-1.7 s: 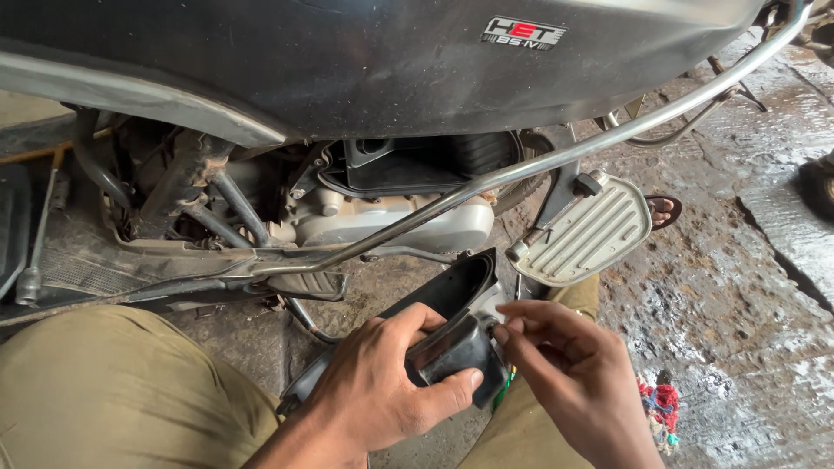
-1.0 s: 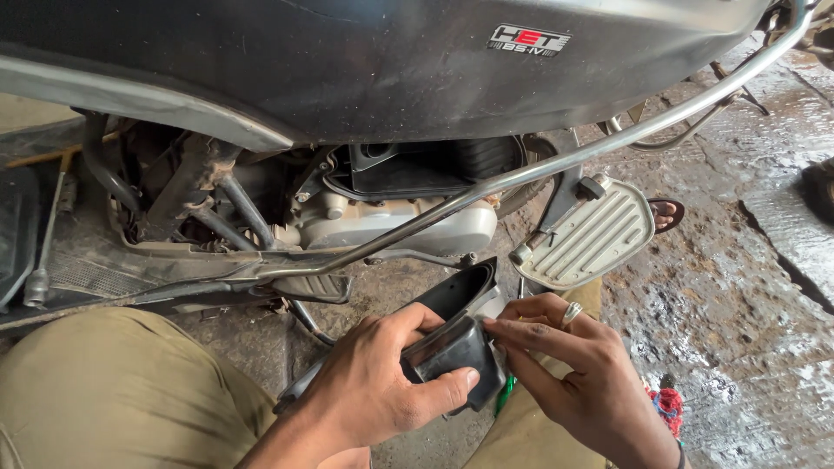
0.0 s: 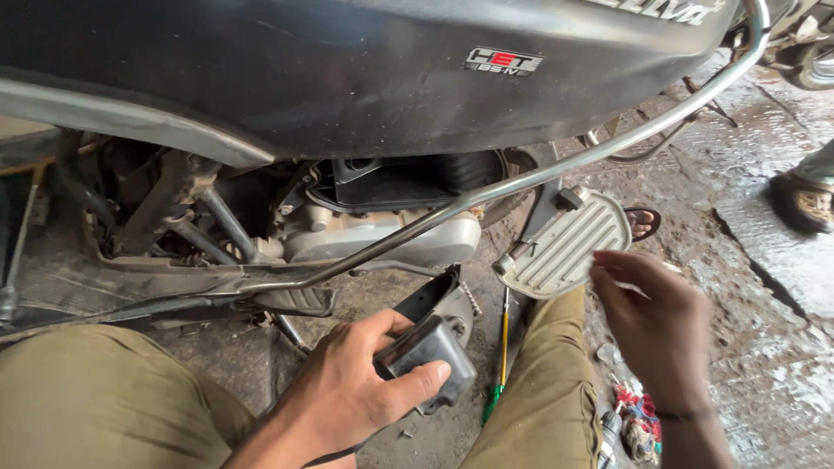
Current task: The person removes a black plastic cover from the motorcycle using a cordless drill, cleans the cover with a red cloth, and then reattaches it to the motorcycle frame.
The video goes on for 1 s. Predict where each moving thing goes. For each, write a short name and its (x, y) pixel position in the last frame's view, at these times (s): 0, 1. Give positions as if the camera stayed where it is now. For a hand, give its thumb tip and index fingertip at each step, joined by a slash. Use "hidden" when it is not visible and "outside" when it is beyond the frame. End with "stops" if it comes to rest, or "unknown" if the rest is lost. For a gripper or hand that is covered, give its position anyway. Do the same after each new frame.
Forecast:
left hand: (442, 376)/(424, 345) (444, 345)/(425, 334)
right hand: (591, 276)/(590, 257) (491, 378)/(499, 362)

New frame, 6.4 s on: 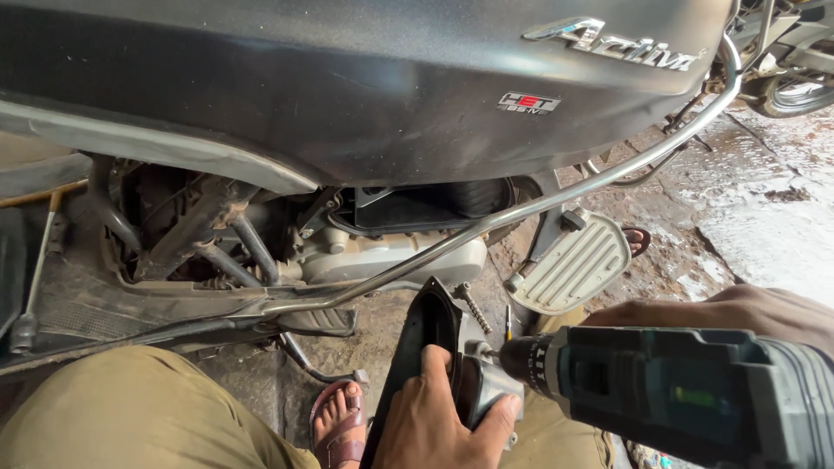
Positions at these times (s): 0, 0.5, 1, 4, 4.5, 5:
black plastic cover: (443, 365) (442, 367) (446, 372) (427, 354) (427, 356) (431, 349)
cordless drill: hidden hidden (680, 402) hidden hidden (631, 444)
left hand: (507, 407)/(450, 373) (508, 408)/(454, 378) (501, 415)/(452, 380) (478, 382)/(435, 346) (479, 383)/(435, 348) (488, 386)/(438, 353)

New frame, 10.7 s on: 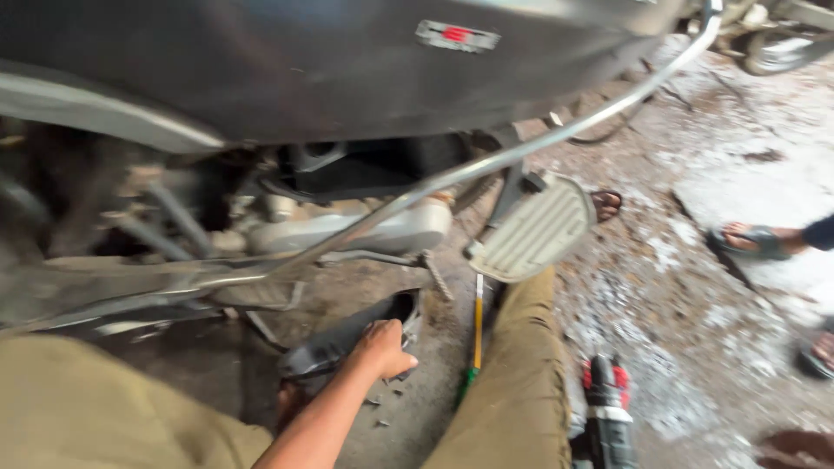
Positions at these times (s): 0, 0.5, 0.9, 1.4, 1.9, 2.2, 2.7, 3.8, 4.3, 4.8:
black plastic cover: (352, 341) (379, 324) (376, 326) (362, 357) stops
red and white cloth: hidden hidden hidden (378, 156) (342, 179) (339, 175) (361, 174) (355, 185) hidden hidden
left hand: (415, 366)/(398, 338) (429, 370)/(417, 338) (426, 371)/(421, 328) (362, 352)/(355, 326) (348, 329)/(324, 225) (349, 323)/(327, 223) (358, 307)/(326, 220) (355, 299)/(334, 228) (347, 300)/(336, 239) (356, 286)/(344, 236)

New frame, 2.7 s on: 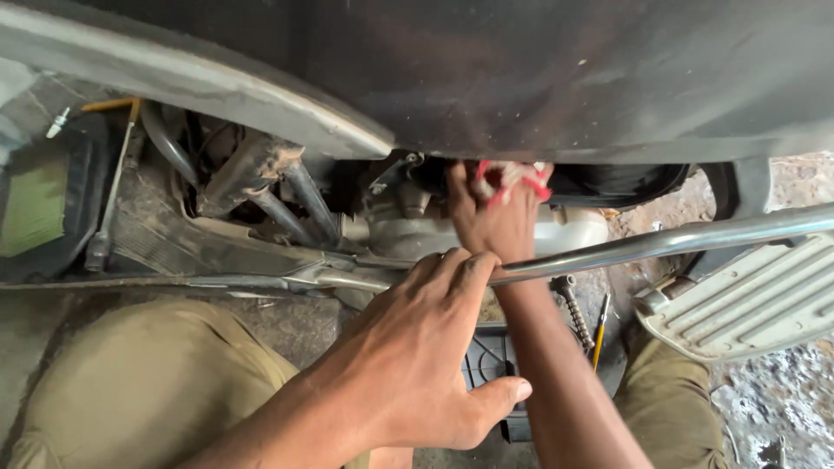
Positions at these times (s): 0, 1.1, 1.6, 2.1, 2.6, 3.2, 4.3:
red and white cloth: (508, 181) (503, 198) hidden hidden hidden (557, 219) (517, 184)
left hand: (508, 387)/(474, 252) (506, 378)/(484, 265) (495, 375)/(483, 279) (512, 362)/(497, 281) (522, 355)/(500, 298) (527, 356)/(507, 290) (526, 364)/(490, 276)
right hand: (460, 170)/(468, 172) (463, 211)/(473, 186) (488, 172)/(494, 178) (467, 143)/(495, 135) (506, 149)/(500, 164) (569, 224)/(568, 218) (520, 192)/(517, 170)

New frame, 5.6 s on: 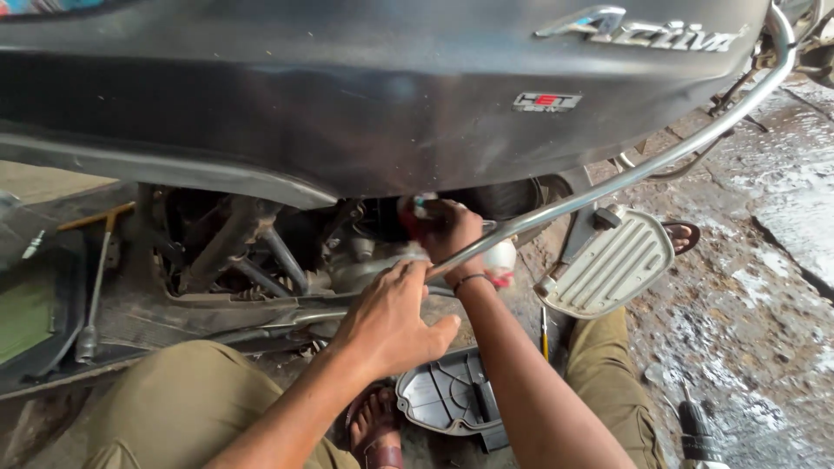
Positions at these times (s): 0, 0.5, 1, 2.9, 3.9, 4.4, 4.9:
red and white cloth: (420, 216) (495, 308) hidden (491, 409) (433, 230) (435, 246) (400, 248)
left hand: (452, 321)/(424, 266) (439, 327)/(425, 273) (427, 329)/(428, 266) (385, 390)/(374, 391) (539, 432)/(519, 423) (532, 425)/(516, 428) (521, 439)/(506, 430)
right hand: (439, 219)/(436, 200) (501, 318)/(496, 317) unknown

